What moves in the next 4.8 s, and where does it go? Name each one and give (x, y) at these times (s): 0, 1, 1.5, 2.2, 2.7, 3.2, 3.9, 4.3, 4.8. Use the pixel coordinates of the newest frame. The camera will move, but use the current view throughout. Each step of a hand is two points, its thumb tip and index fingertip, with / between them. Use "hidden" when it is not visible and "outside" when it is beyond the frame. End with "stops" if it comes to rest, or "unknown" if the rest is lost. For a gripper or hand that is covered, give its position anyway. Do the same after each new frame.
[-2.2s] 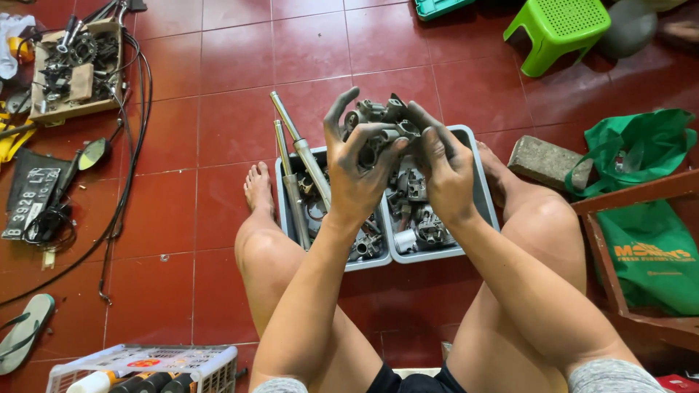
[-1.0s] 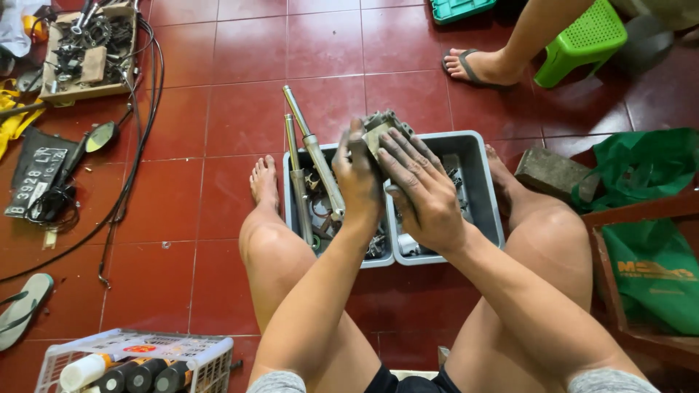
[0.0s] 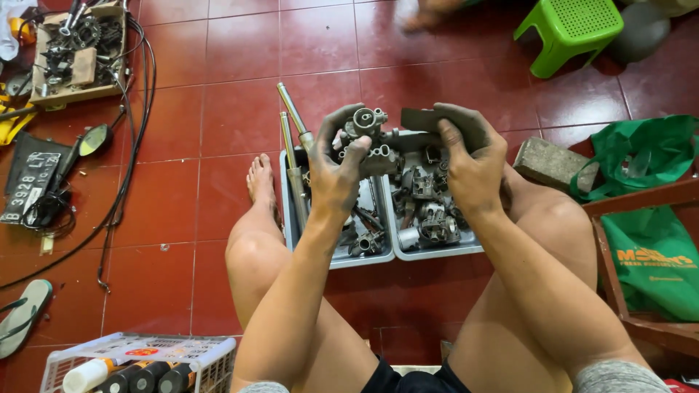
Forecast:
grey metal carburetor: (367, 142) (381, 149) (383, 156) (379, 151) (383, 150) (375, 149) stops
dark sandpaper piece: (424, 120) (427, 147) (429, 149) (415, 138) (416, 143) (399, 133) (397, 132) stops
left hand: (369, 131)/(359, 102) (378, 126)/(383, 111) (385, 126)/(392, 124) (376, 123)/(382, 122) (405, 147)/(396, 132) (392, 151)/(386, 126) (389, 157)/(388, 126) (392, 157)/(389, 127) (395, 160)/(390, 127)
right hand: (439, 120)/(435, 105) (401, 146)/(402, 137) (405, 143)/(405, 134) (404, 141)/(404, 133) (414, 137)/(401, 121) (399, 150)/(389, 130) (395, 158)/(380, 139) stops

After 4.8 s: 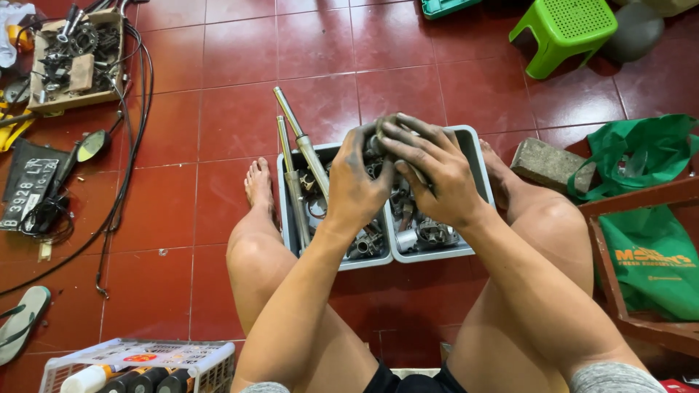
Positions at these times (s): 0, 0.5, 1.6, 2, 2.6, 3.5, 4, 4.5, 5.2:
grey metal carburetor: (372, 151) (372, 146) (395, 165) (381, 163) (368, 143) (362, 148) (372, 158) (360, 155) (349, 156)
dark sandpaper piece: (391, 131) (410, 142) (392, 130) (411, 120) (415, 138) (415, 163) (404, 174) (381, 172) (371, 163)
left hand: (392, 161)/(387, 129) (384, 145)/(375, 118) (370, 141)/(393, 146) (356, 136)/(379, 146) (383, 128)/(358, 126) (378, 131)/(351, 124) (342, 125)/(363, 139) (340, 128)/(358, 141) (314, 127)/(340, 133)
right hand: (394, 158)/(380, 138) (414, 141)/(401, 125) (420, 115)/(406, 123) (428, 112)/(407, 105) (425, 125)/(416, 114) (413, 159)/(412, 144) (402, 178)/(395, 146) (380, 183)/(372, 151) (375, 198)/(366, 165)

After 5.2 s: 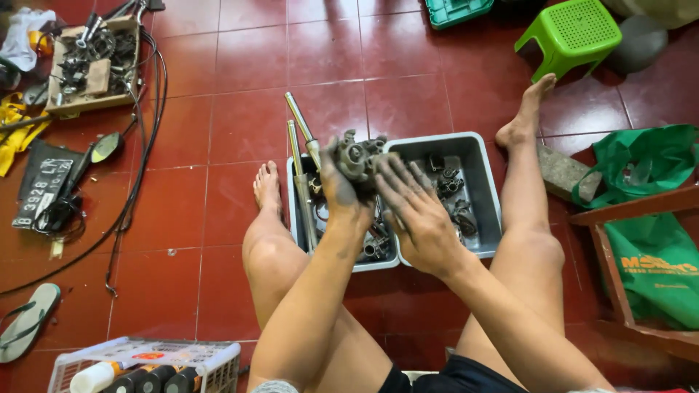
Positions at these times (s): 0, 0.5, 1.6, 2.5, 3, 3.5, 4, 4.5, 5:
grey metal carburetor: (359, 159) (372, 168) (394, 155) (438, 178) (410, 164) (382, 163) (373, 161) (373, 158) (396, 166)
dark sandpaper piece: (383, 166) (399, 157) (443, 178) (457, 211) (473, 145) (407, 134) (392, 169) (381, 164) (444, 122)
left hand: (326, 130)/(351, 136) (344, 137)/(370, 147) (378, 133)/(383, 129) (458, 196)/(430, 174) (388, 144)/(411, 156) (354, 142)/(382, 142) (342, 146)/(370, 146) (342, 143)/(369, 142) (358, 145)/(380, 151)
right hand: (386, 201)/(378, 168) (395, 201)/(383, 168) (456, 190)/(449, 163) (467, 163)/(453, 165) (491, 154)/(516, 109) (396, 187)/(378, 168) (386, 206)/(372, 178) (397, 201)/(386, 168) (425, 166)/(424, 127)

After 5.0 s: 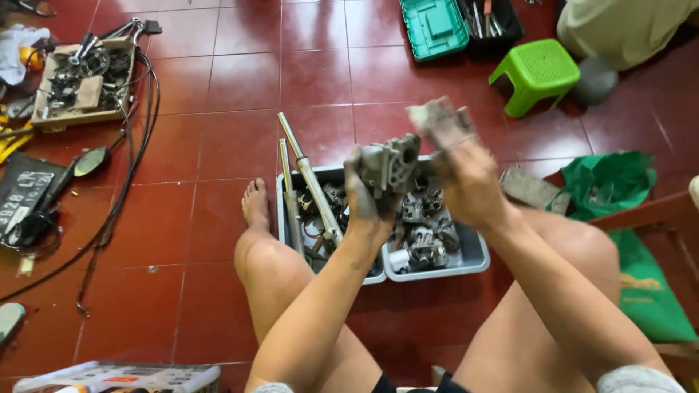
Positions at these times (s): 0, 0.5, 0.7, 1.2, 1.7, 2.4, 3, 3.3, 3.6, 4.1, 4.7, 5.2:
grey metal carburetor: (389, 166) (392, 155) (393, 161) (386, 165) (376, 151) (381, 155) (374, 164) (372, 165) (376, 164) (375, 151) (369, 152) (373, 163)
dark sandpaper piece: (433, 120) (416, 132) (421, 140) (415, 147) (405, 138) (425, 128) (393, 124) (389, 125) (393, 121) (367, 162) (382, 166) (445, 118)
left hand: (351, 146)/(372, 152) (389, 147)/(388, 162) (410, 153)/(398, 170) (374, 144)/(376, 168) (391, 143)/(381, 160) (350, 128)/(373, 141) (351, 140)/(369, 142) (350, 132)/(369, 135) (352, 135)/(373, 139) (345, 129)/(366, 134) (339, 129)/(362, 136) (333, 130)/(350, 158)
right hand: (416, 163)/(414, 126) (440, 150)/(422, 129) (440, 168)/(423, 144) (422, 186)/(405, 164) (411, 168)/(398, 143) (423, 134)/(413, 131) (394, 169)/(384, 140) (387, 165)/(376, 134) (390, 161)/(381, 133) (362, 197)/(351, 169) (373, 185)/(362, 155) (442, 135)/(428, 106)

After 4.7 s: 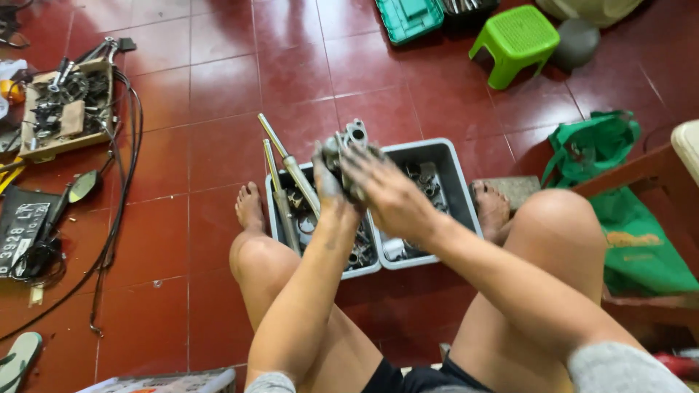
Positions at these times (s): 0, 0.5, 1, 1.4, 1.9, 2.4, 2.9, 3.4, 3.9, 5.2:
grey metal carburetor: (347, 151) (351, 160) (355, 153) (342, 157) (325, 148) (363, 167) (353, 180) (356, 192) (363, 191) (350, 193)
dark sandpaper piece: (357, 162) (414, 111) (407, 137) (410, 122) (426, 119) (424, 138) (364, 157) (376, 172) (374, 145) (363, 156)
left hand: (316, 130)/(339, 135) (310, 131)/(328, 157) (322, 134)/(349, 139) (309, 136)/(327, 137) (285, 135)/(312, 139) (330, 158)/(353, 162) (325, 161)/(342, 166) (329, 170)/(352, 166) (331, 169)/(352, 161) (321, 163)/(344, 176)
right hand: (350, 181)/(337, 152) (412, 128)/(396, 101) (420, 117)/(416, 110) (432, 126)/(431, 118) (433, 122)/(436, 110) (399, 144)/(416, 145) (364, 177)/(358, 144) (358, 179)/(363, 160) (360, 155)/(362, 153) (349, 160)/(366, 143)

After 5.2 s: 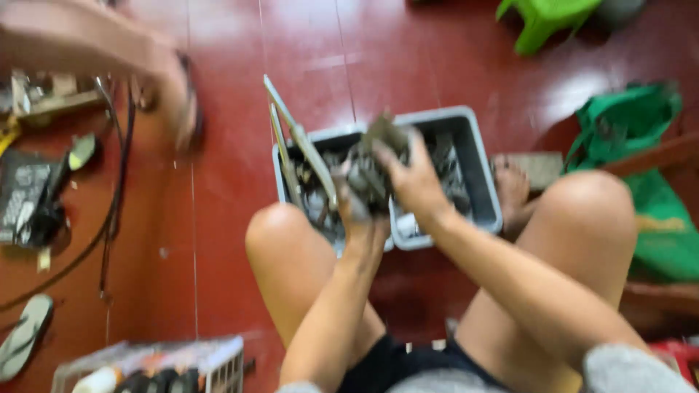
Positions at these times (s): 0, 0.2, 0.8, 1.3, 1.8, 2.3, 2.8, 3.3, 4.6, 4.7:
grey metal carburetor: (371, 178) (392, 171) (379, 173) (378, 162) (393, 171) (395, 186) (387, 190) (373, 180) stops
dark sandpaper piece: (386, 136) (417, 103) (441, 120) (451, 157) (478, 138) (436, 167) (417, 173) (414, 198) (478, 116) (482, 113)
left hand: (340, 144)/(366, 160) (356, 143)/(374, 150) (344, 159)/(364, 155) (354, 172)/(364, 146) (424, 199)/(384, 142) (389, 190)/(395, 167) (378, 175)/(381, 166) (356, 174)/(361, 164) (347, 171)/(362, 168) (344, 167)/(363, 162)
right hand: (371, 140)/(388, 121) (398, 106)/(412, 96) (451, 111)/(457, 81) (434, 142)/(451, 139) (471, 132)/(476, 127) (408, 177)/(416, 166) (394, 176)/(408, 176) (396, 185)/(408, 186) (463, 110)/(467, 111) (480, 106)/(483, 112)

